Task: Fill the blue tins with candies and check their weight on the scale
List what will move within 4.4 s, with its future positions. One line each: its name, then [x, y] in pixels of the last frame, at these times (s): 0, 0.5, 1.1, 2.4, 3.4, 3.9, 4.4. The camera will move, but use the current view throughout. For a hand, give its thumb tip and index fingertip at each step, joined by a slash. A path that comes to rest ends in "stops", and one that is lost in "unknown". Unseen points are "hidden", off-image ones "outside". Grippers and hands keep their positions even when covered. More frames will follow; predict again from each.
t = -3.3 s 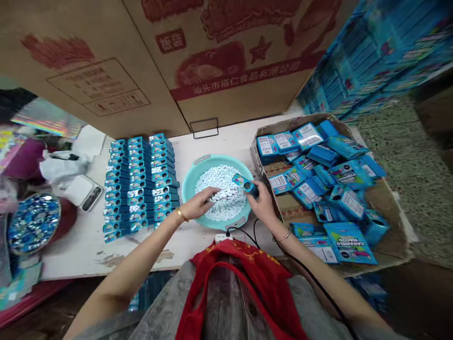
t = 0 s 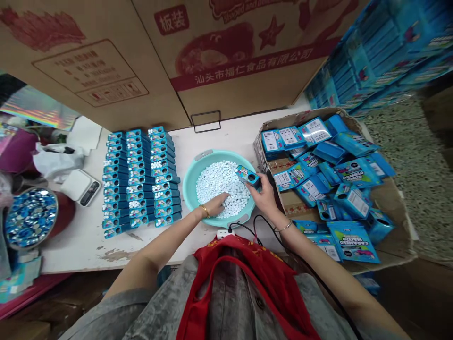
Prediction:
metal scoop: [231, 196] [227, 185] [229, 184] [166, 235] [216, 219] [213, 184] [191, 188]
blue candy tin: [248, 177] [237, 180] [236, 187] [157, 242] [140, 234] stops
blue candy tin: [352, 242] [352, 242] [352, 242] [311, 240] [232, 229] [261, 190] [251, 194]
left hand: [221, 206]/[233, 197] [207, 192]/[223, 186] [218, 187]/[220, 185] [160, 247]/[162, 237] [229, 233]/[228, 222] [207, 193]/[207, 189] [193, 198]/[188, 195]
right hand: [248, 185]/[253, 176] [245, 189]/[240, 179] [238, 193]/[235, 183] [312, 234]/[307, 217] [238, 238]/[235, 210] [263, 191]/[262, 182] [261, 189]/[255, 185]

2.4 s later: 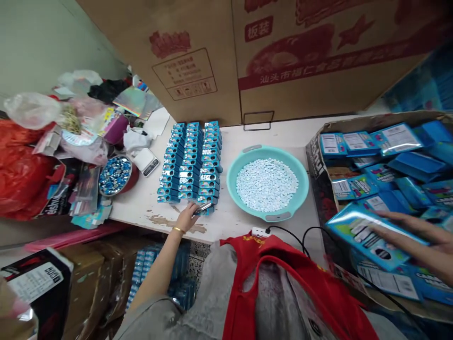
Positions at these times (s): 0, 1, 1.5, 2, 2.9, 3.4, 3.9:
metal scoop: [203, 208] [258, 198] [255, 172] [234, 171] [236, 155] [256, 174] [270, 179]
teal basin of white candies: [268, 183] [268, 183] [268, 183] [266, 175] [264, 171] [265, 177] [265, 177]
blue candy tin: [195, 212] [183, 200] stops
blue candy tin: [375, 236] [275, 208] [314, 179] [298, 186] [298, 195] [296, 203] [311, 189]
left hand: [197, 215]/[200, 209] [271, 211]/[268, 206] [249, 178]/[249, 175] [235, 180]/[230, 176] [238, 165]/[235, 158] [253, 183]/[262, 178] [260, 183]/[265, 177]
right hand: [378, 231]/[372, 216] [283, 213]/[280, 193] [317, 180]/[314, 174] [311, 182]/[302, 180] [308, 191]/[300, 187] [307, 198]/[298, 198] [310, 196]/[313, 189]

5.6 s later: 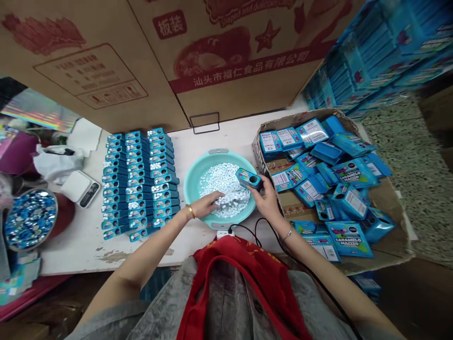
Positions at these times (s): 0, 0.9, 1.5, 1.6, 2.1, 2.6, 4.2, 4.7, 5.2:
metal scoop: [228, 199] [216, 175] [230, 198] [228, 200] [230, 187] [219, 181] [236, 184] [199, 141] [175, 127]
blue candy tin: [249, 179] [240, 184] [244, 178] [245, 178] [234, 190] [243, 183] [230, 192] [200, 150] [175, 136]
blue candy tin: [350, 201] [350, 201] [350, 201] [350, 201] [350, 201] [350, 201] [350, 201] [341, 195] [314, 167]
left hand: [219, 206]/[227, 198] [203, 182]/[211, 177] [223, 207]/[230, 200] [219, 206]/[225, 199] [217, 195]/[227, 187] [207, 186]/[215, 183] [225, 195]/[229, 185] [194, 152]/[192, 147] [172, 136]/[171, 130]
right hand: [251, 188]/[255, 176] [247, 193]/[244, 182] [246, 186]/[249, 176] [246, 186]/[249, 176] [241, 196]/[234, 187] [247, 191]/[246, 180] [232, 199]/[231, 186] [330, 197]/[345, 189] [304, 179]/[315, 169]

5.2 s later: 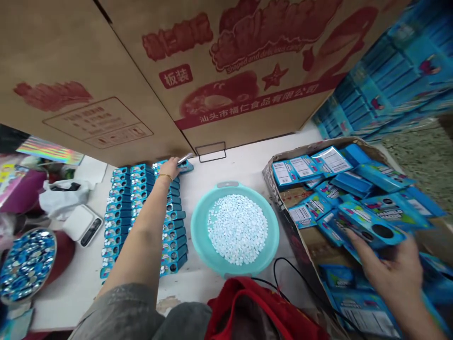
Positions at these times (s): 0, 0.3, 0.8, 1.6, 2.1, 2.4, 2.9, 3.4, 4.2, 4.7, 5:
metal scoop: [184, 159] [218, 186] [242, 227] [242, 236] [246, 223] [235, 211] [249, 242] [245, 233] [243, 224] [246, 244] [245, 237]
blue candy tin: [368, 230] [292, 239] [283, 244] [261, 236] [261, 234] [270, 226] [276, 227] [258, 237] [269, 224] [273, 226] [261, 235]
left hand: [181, 168]/[180, 162] [208, 192]/[210, 187] [234, 237]/[245, 230] [226, 246]/[235, 238] [231, 231]/[236, 227] [229, 219]/[234, 216] [241, 252]/[248, 241] [231, 247]/[240, 241] [237, 232]/[243, 229] [240, 255]/[244, 243] [230, 244]/[240, 241]
right hand: [349, 237]/[362, 222] [293, 239]/[292, 229] [284, 239]/[284, 224] [266, 239]/[259, 224] [267, 239]/[260, 225] [269, 232]/[271, 217] [272, 230]/[276, 216] [265, 241]/[256, 227] [268, 229]/[271, 217] [271, 231]/[274, 217] [268, 238]/[261, 224]

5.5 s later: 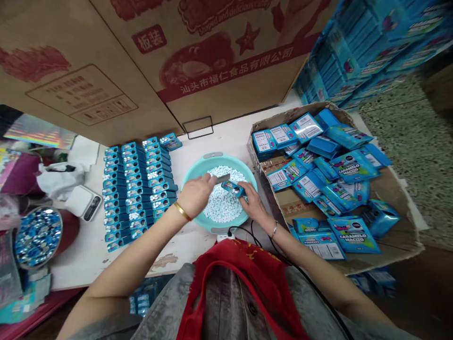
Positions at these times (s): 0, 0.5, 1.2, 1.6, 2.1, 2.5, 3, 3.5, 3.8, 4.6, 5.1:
metal scoop: [222, 178] [226, 192] [219, 196] [223, 187] [232, 180] [200, 150] [172, 136] [217, 175] [225, 191] [221, 194] [230, 197]
blue candy tin: [233, 189] [239, 180] [239, 179] [229, 188] [230, 189] [206, 157] [176, 142] [173, 146] stops
blue candy tin: [281, 179] [281, 179] [281, 179] [281, 179] [281, 179] [281, 179] [275, 172] [303, 203] [276, 244] [249, 201] [234, 201]
left hand: [208, 186]/[215, 183] [221, 200]/[229, 197] [212, 206]/[218, 190] [209, 197]/[222, 191] [218, 192]/[223, 180] [198, 162]/[198, 155] [176, 143]/[169, 135] [210, 184]/[215, 179] [212, 200]/[223, 196] [213, 203]/[220, 195] [219, 202]/[230, 193]
right hand: [242, 197]/[236, 185] [241, 188]/[243, 178] [244, 188]/[242, 177] [238, 196]/[230, 184] [231, 194]/[229, 183] [286, 172]/[295, 163] [272, 172]/[281, 172] [309, 195]/[299, 183] [292, 234]/[256, 219] [239, 211]/[250, 186] [227, 209]/[234, 188]

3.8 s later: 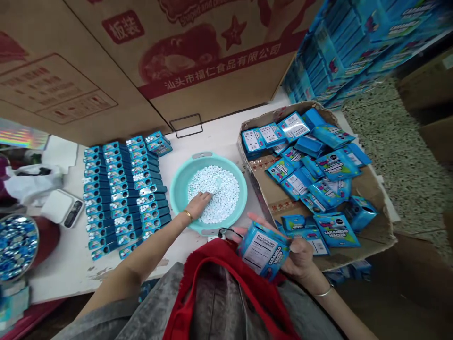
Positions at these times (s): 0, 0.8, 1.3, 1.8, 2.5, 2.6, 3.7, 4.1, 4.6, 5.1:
metal scoop: [214, 193] [209, 199] [218, 202] [212, 188] [213, 201] [209, 202] [218, 191] [222, 207] [210, 201] [207, 185]
blue candy tin: [263, 251] [237, 205] [223, 205] [240, 202] [236, 203] [230, 201] [233, 199] [236, 204] [222, 201] [225, 198]
left hand: [202, 203]/[213, 198] [201, 209]/[208, 199] [207, 208]/[218, 198] [202, 198]/[209, 194] [206, 210]/[211, 198] [200, 210]/[207, 198] [214, 199]/[220, 195] [218, 213]/[223, 204] [197, 208]/[205, 202] [195, 194]/[202, 189]
right hand: [279, 240]/[244, 225] [228, 215]/[239, 189] [216, 213]/[223, 192] [228, 212]/[243, 186] [228, 212]/[239, 189] [225, 209]/[233, 187] [223, 208]/[237, 187] [226, 213]/[241, 190] [219, 209]/[223, 188] [219, 207]/[227, 186]

